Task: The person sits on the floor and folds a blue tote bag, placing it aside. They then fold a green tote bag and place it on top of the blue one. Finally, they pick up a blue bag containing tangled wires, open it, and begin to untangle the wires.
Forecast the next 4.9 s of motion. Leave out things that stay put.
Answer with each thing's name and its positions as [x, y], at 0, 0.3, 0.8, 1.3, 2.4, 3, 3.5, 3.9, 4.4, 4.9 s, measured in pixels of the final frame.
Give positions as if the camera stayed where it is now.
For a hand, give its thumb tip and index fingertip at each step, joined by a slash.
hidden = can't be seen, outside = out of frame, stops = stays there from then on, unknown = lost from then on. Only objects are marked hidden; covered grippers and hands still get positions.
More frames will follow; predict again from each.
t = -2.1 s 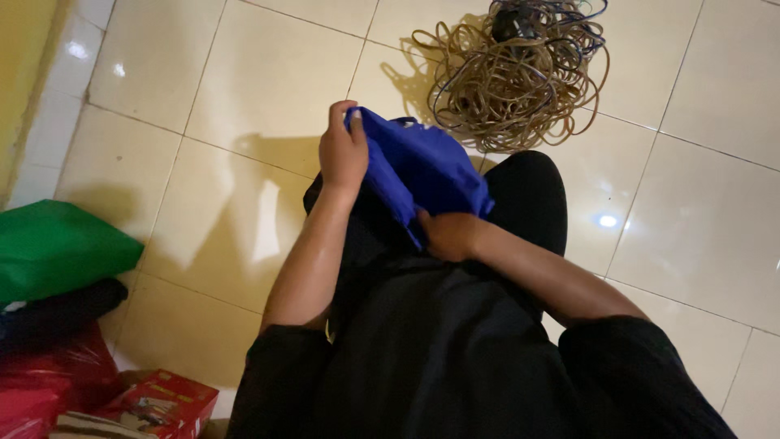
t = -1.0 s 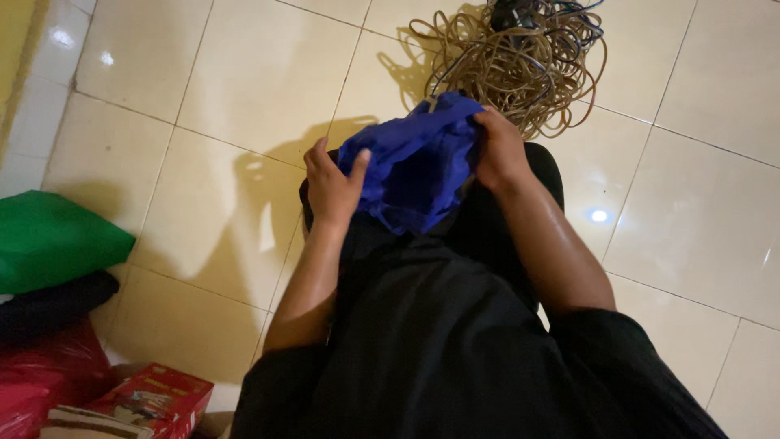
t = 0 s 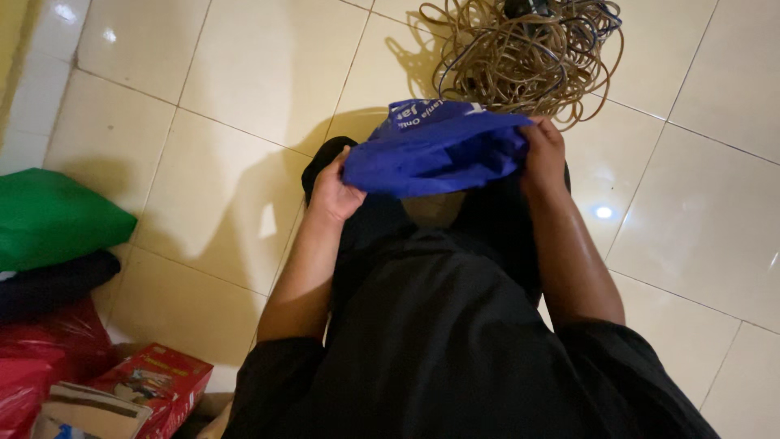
blue tote bag: [436, 149] [443, 142] [429, 143] [441, 146] [419, 130] [423, 146] [433, 155] [439, 145] [441, 137] [432, 147]
black computer mouse: [523, 6] [523, 6] [523, 6] [523, 6] [523, 6] [523, 6] [523, 6] [522, 2] outside outside
left hand: [346, 147]/[357, 151] [380, 175]/[360, 137] [355, 118]/[348, 129] [377, 115]/[369, 133] [350, 140]/[357, 102] [373, 176]/[368, 111] [393, 134]/[396, 111] [459, 158]/[461, 144] [470, 118]/[471, 103] [480, 121]/[475, 84]
right hand: [524, 125]/[522, 122] [539, 109]/[514, 104] [511, 113]/[507, 109] [428, 201]/[423, 135] [481, 151]/[474, 141] [480, 193]/[462, 146] [517, 90]/[525, 89] [526, 2]/outside [509, 24]/outside [617, 30]/outside

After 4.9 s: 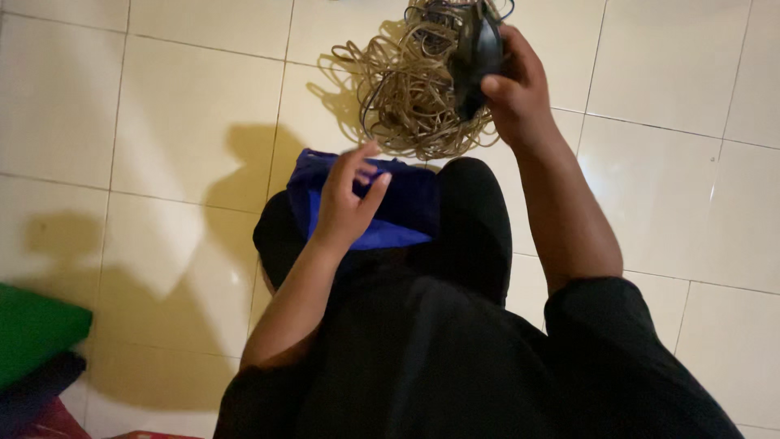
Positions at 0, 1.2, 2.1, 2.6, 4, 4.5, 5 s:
blue tote bag: [370, 199] [370, 199] [370, 199] [370, 199] [357, 192] [355, 173] [353, 172]
black computer mouse: [477, 56] [399, 195] [388, 227] [372, 239] [362, 199] [346, 207] [349, 179]
left hand: [389, 178]/[375, 145] [365, 238]/[374, 230] [371, 240]/[354, 231] [358, 249]/[361, 210] [315, 206]/[307, 206] [293, 182]/[291, 198] [301, 176]/[295, 186]
right hand: [487, 84]/[480, 35] [394, 219]/[418, 161] [411, 242]/[386, 207] [393, 258]/[383, 217] [371, 222]/[354, 172] [357, 227]/[334, 189] [353, 198]/[348, 159]

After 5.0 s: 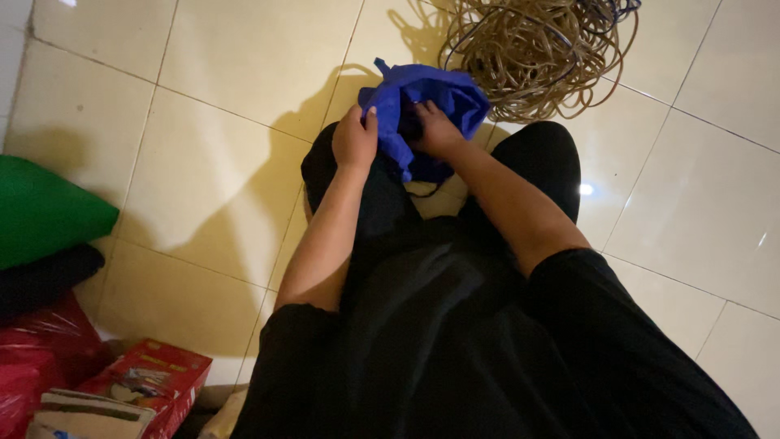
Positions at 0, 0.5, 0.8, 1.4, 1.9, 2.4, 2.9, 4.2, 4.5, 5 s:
blue tote bag: [424, 115] [421, 118] [432, 122] [429, 121] [419, 113] [432, 119] [452, 120] [354, 75] [356, 66] [364, 75]
left hand: [376, 104]/[365, 115] [380, 91]/[368, 85] [389, 98]/[374, 97] [365, 106]/[352, 103] [343, 94]/[333, 95] [363, 108]/[345, 96] [419, 129]/[422, 97] [294, 4]/outside [278, 10]/outside [305, 46]/[295, 28]
right hand: [410, 146]/[415, 103] [420, 135]/[415, 112] [432, 148]/[426, 131] [481, 115]/[480, 110] [492, 134]/[490, 76] [591, 178]/[559, 159] outside [404, 75]/[405, 60] [427, 46]/[424, 15] [419, 59]/[431, 11]

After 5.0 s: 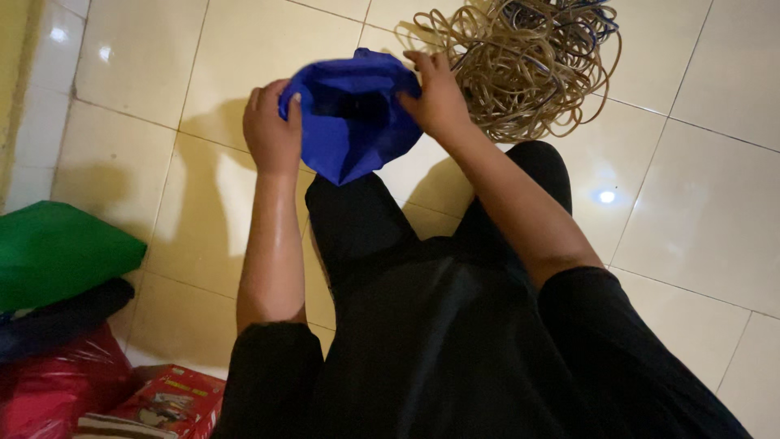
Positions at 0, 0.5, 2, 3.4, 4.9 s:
blue tote bag: [351, 115] [371, 121] [300, 120] [300, 129] [308, 102]
small coin: hidden hidden [381, 130] [321, 128] hidden
left hand: [296, 95]/[286, 81] [346, 151]/[298, 127] [293, 164]/[258, 145] [329, 197]/[336, 191] [375, 161]/[364, 134]
right hand: [402, 95]/[408, 54] [407, 56]/[412, 50] [398, 104]/[403, 104] [333, 125]/[341, 106] [496, 113]/[506, 99]

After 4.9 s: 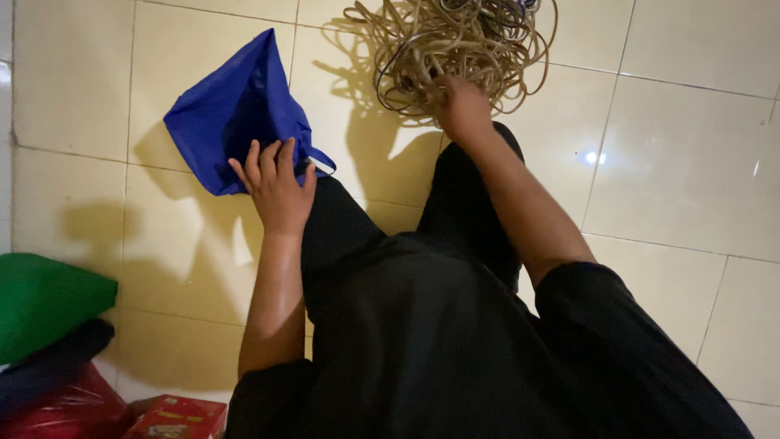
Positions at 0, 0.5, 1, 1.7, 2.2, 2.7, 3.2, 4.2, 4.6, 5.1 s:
tangled bundle of wires: [458, 51] [458, 66] [446, 87] [440, 95] [442, 99] [441, 100] [441, 96] [445, 82] stops
left hand: [311, 167]/[293, 142] [399, 174]/[389, 120] [391, 166]/[394, 147] [425, 146]/[429, 135] [405, 142]/[405, 128] [401, 174]/[405, 133] [393, 168]/[388, 141] [404, 171]/[410, 129] [396, 181]/[353, 112] [362, 149]/[360, 144]
right hand: [430, 98]/[438, 82] [427, 175]/[430, 168] [461, 173]/[459, 161] [445, 168]/[454, 125] [469, 157]/[478, 143] [422, 199]/[424, 174] [445, 175]/[450, 165] [413, 170]/[416, 130] [429, 164]/[424, 123] [444, 153]/[444, 113]

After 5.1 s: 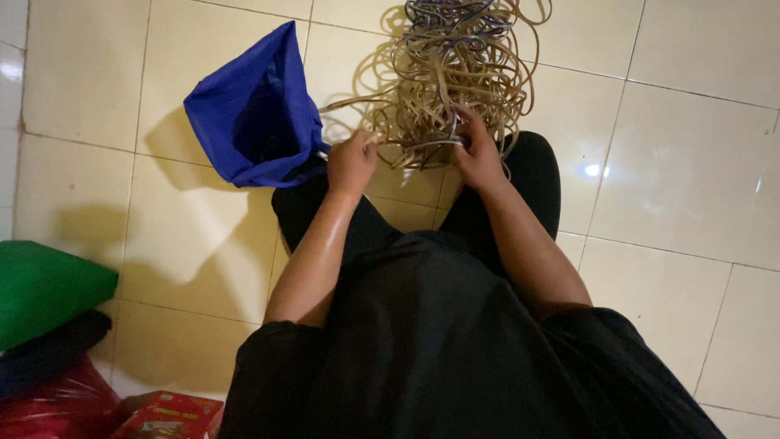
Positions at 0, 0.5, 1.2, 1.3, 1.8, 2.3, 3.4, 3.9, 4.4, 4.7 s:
tangled bundle of wires: [461, 80] [456, 80] [457, 68] [455, 67] [458, 76] [457, 78] [457, 74] [456, 70] stops
left hand: [374, 141]/[372, 137] [404, 145]/[411, 131] [457, 141]/[441, 105] [460, 139]/[452, 112] [416, 129]/[404, 135] [412, 150]/[400, 162] [464, 187]/[454, 171] [422, 90]/[432, 88] [437, 95]/[440, 97] [445, 119]/[440, 136]
right hand: [457, 147]/[459, 107] [452, 152]/[470, 95] [471, 83]/[447, 115] [472, 77]/[452, 118] outside/[678, 41] [542, 133]/[534, 126] [464, 177]/[461, 185] [486, 110]/[486, 103] [457, 123]/[458, 104] [487, 83]/[475, 70]

